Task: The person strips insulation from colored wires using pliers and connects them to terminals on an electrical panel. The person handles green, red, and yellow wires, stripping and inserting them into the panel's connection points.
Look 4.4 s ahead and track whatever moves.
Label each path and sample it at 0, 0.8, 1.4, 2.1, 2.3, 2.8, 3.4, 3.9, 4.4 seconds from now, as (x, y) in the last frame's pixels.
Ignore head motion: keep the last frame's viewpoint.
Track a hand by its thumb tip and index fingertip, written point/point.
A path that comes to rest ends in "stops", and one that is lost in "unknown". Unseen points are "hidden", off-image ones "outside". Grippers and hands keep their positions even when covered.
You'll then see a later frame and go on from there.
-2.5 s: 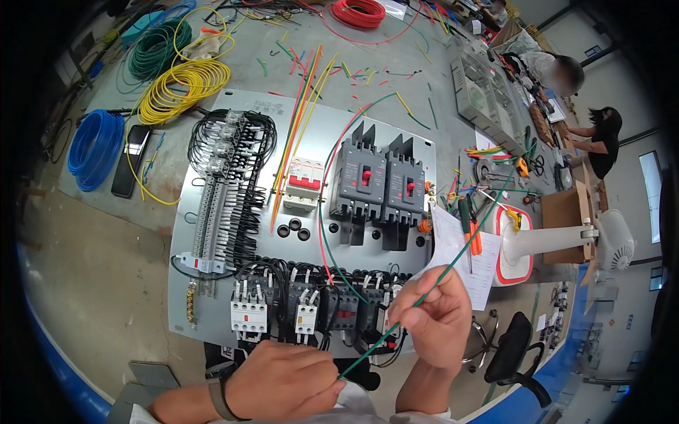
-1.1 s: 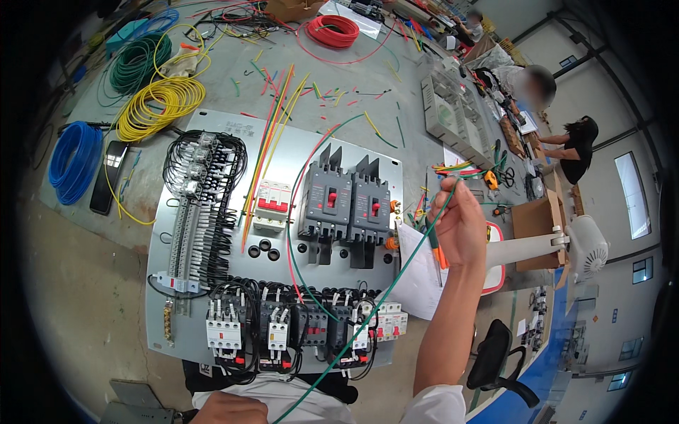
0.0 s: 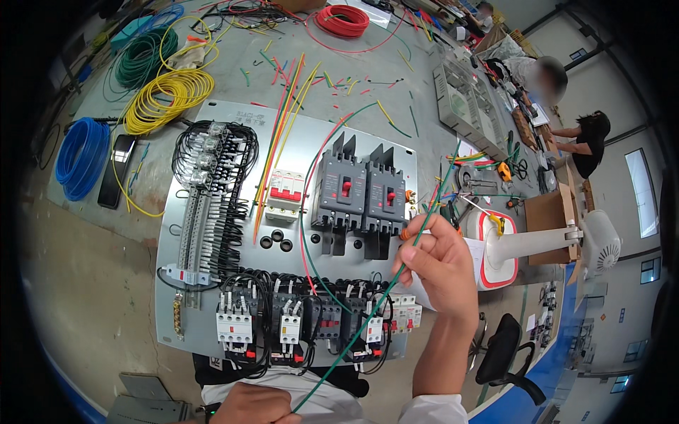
green wire: (395, 280) (396, 281) (398, 258) (387, 262) (391, 254) (411, 270) (402, 278) (391, 289) (320, 221)
left hand: (304, 419)/(272, 421) (295, 421)/(268, 423) (302, 397)/(280, 405) (312, 393)/(291, 399) (322, 390)/(298, 395) (327, 398)/(297, 405) (317, 419)/(286, 422) outside (262, 379)/(236, 388)
right hand: (405, 249)/(408, 232) (453, 172)/(435, 163) (390, 262)/(387, 240) (357, 326)/(363, 293) (331, 374)/(338, 339) (356, 346)/(369, 316) (422, 255)/(426, 224) (456, 179)/(451, 166) (384, 117)/(366, 111)

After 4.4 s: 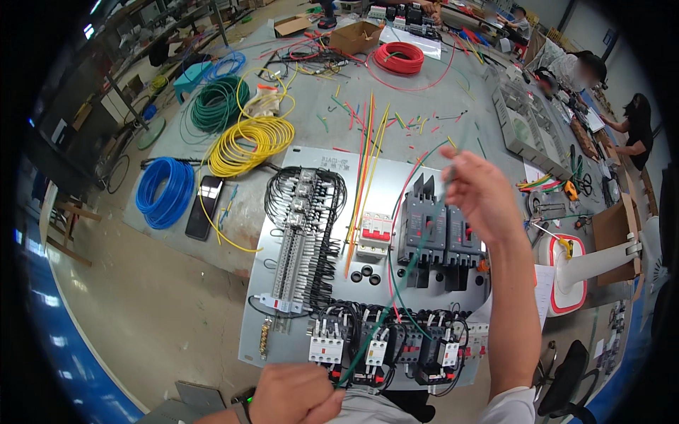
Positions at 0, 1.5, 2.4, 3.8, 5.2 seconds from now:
green wire: (414, 260) (362, 183) stops
green wire: (390, 235) (412, 212) (505, 256) (522, 301) (499, 325)
left hand: (344, 393)/(318, 400) (346, 358)/(336, 361) (432, 399)/(406, 395) (425, 423)/outside outside
right hand: (459, 161)/(442, 155) (436, 296)/(434, 296) (438, 390)/(447, 374) (452, 391)/(474, 363) (560, 229)/(553, 228)

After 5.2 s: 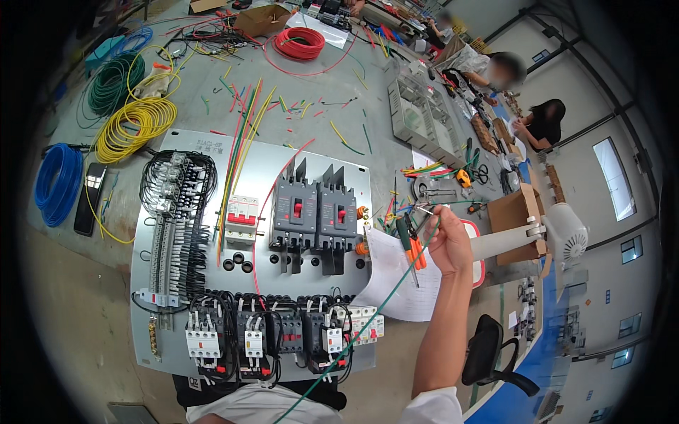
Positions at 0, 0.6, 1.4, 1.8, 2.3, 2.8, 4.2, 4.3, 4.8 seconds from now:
green wire: (382, 307) (375, 308) (391, 283) (397, 278) (403, 286) (378, 299) (363, 310) stops
left hand: outside outside (297, 415)/(276, 412) (289, 396)/(269, 397) (292, 386)/(260, 396) (292, 389)/(267, 398) outside outside outside
right hand: (446, 210)/(438, 210) (446, 206)/(436, 203) (364, 323)/(369, 303) (336, 355)/(348, 331) (309, 381)/(325, 356) (309, 379)/(319, 355) (410, 243)/(409, 231) (419, 230)/(417, 221) (430, 206)/(424, 204)

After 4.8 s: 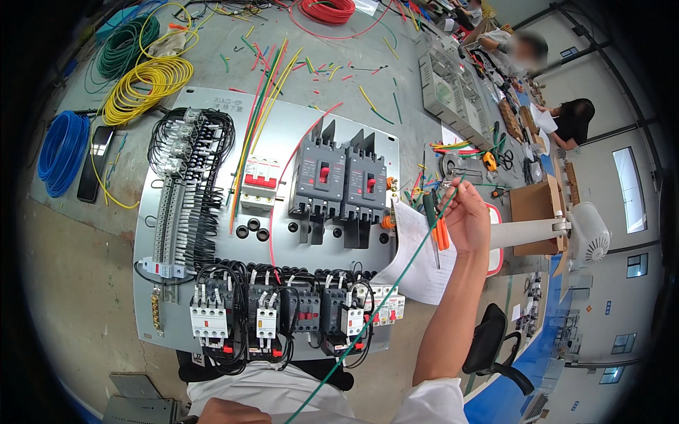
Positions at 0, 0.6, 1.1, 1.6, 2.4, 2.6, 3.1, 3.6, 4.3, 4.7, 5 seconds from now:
green wire: (390, 291) (374, 288) (364, 198) (181, 174) (153, 274) (141, 259) (152, 240) (288, 177) (308, 169) (312, 156) (319, 159)
left hand: outside outside (315, 395)/(292, 398) (175, 221)/(225, 294) (89, 32)/(95, 71) unknown
right hand: (463, 185)/(457, 182) (452, 179)/(444, 176) (327, 340)/(311, 318) (268, 381)/(266, 382) (312, 408)/(333, 408) (325, 408)/(346, 405) (323, 394)/(329, 396) (329, 340)/(305, 347) (324, 357)/(309, 325) (316, 353)/(315, 313) (317, 358)/(311, 315)

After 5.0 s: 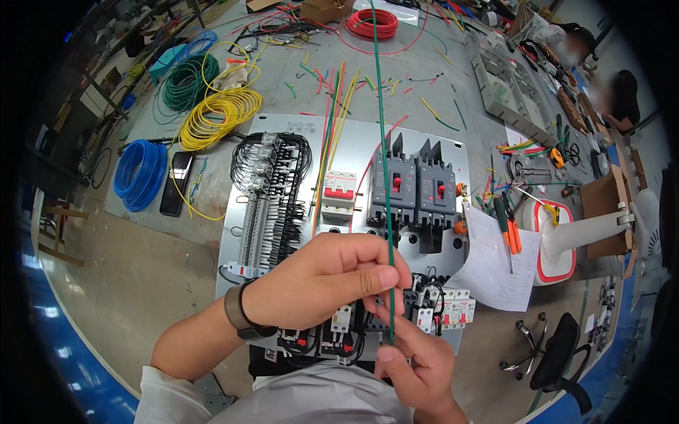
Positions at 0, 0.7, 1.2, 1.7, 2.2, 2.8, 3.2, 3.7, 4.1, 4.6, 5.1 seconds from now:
green wire: (385, 170) (393, 180) (405, 182) (478, 229) (497, 231) (509, 249) (500, 262) (499, 265) (500, 291) (482, 296) (466, 296)
left hand: (396, 273)/(407, 285) (402, 262)/(412, 272) (413, 262)/(417, 273) (416, 328)/(398, 320) (409, 364)/(382, 361) (408, 390)/(377, 392) (409, 399)/(377, 399) (414, 407)/(382, 406) outside outside outside
right hand: (382, 351)/(381, 311) (399, 357)/(374, 344) (406, 353)/(379, 342) (427, 340)/(425, 324) (427, 335)/(431, 318) (469, 312)/(469, 296) (502, 281)/(486, 271) (505, 272)/(487, 248) (538, 237)/(521, 223) (544, 194)/(537, 185) (536, 187)/(527, 181)

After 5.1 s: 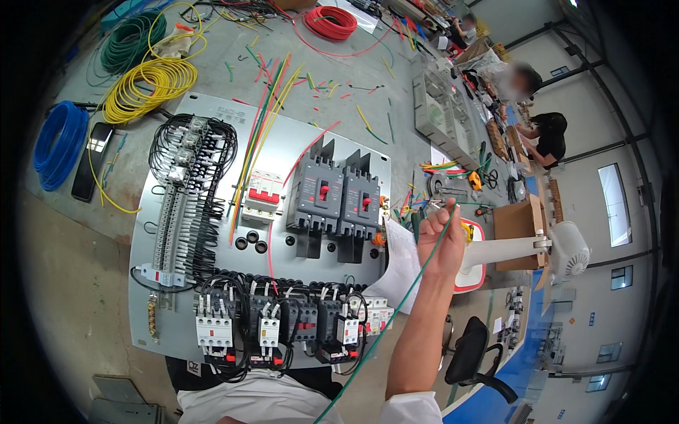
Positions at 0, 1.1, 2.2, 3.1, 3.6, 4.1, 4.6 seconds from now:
green wire: (397, 310) (348, 288) hidden hidden hidden hidden hidden
red wire: (280, 192) (280, 192) (280, 192) (293, 174) (288, 171) (302, 154) (286, 184)
left hand: outside outside (212, 378)/(195, 389) (216, 361)/(201, 384) (249, 365)/(235, 387) (250, 374)/(238, 394) (258, 379)/(243, 394)
right hand: (460, 210)/(453, 203) (385, 234)/(375, 222) (258, 170)/(269, 155) (264, 269)/(272, 272) (255, 263)/(254, 255) (252, 265)/(255, 256) (257, 258)/(259, 256)

